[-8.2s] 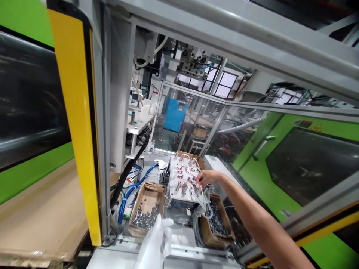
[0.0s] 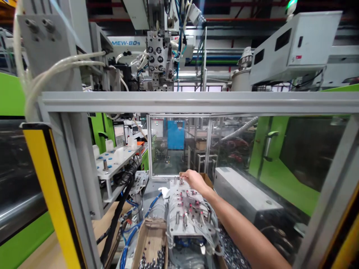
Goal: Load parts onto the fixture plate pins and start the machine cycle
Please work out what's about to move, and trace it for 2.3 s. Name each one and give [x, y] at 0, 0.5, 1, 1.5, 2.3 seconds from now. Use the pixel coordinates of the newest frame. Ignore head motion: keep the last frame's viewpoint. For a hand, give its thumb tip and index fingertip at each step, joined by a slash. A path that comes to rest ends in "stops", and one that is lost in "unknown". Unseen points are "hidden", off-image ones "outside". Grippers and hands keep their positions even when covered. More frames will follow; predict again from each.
right hand: [184, 180]/[184, 184] [182, 179]/[182, 180] [212, 231]/[212, 239] outside outside

